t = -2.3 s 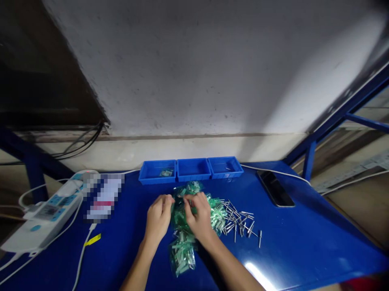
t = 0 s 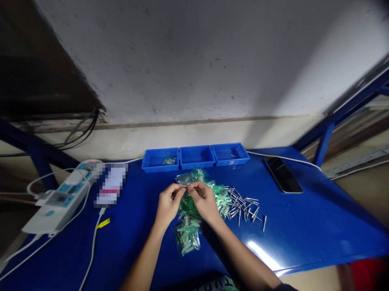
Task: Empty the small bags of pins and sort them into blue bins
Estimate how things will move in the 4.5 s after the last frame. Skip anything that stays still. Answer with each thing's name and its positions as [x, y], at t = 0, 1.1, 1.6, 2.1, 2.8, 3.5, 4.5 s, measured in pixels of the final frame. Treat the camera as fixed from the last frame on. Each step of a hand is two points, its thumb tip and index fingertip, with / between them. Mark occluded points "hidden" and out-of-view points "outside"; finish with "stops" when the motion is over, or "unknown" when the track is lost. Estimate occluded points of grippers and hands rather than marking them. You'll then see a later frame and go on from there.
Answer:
small clear bag of pins: [185, 187] [185, 188] [187, 183] [186, 187] [203, 160] stops
small clear bag of pins: hidden hidden hidden hidden [174, 192] [181, 191] [194, 191]
left hand: [184, 189]/[185, 192] [179, 185]/[181, 187] [184, 190]/[188, 190] [181, 188]/[182, 185] [172, 193]/[169, 188] [187, 194]/[181, 188] [187, 198]/[192, 195]
right hand: [189, 186]/[187, 191] [194, 191]/[185, 188] [193, 184]/[191, 187] [191, 191]/[188, 183] [211, 168]/[210, 164] [192, 191]/[189, 193] [198, 184]/[196, 190]

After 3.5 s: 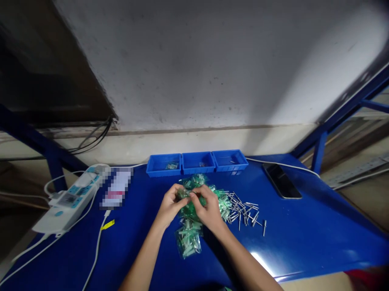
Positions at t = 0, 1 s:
small clear bag of pins: [183, 194] [195, 194]
left hand: [189, 196]/[184, 191] [189, 199]/[194, 196]
right hand: [193, 193]/[191, 195] [199, 186]/[197, 193]

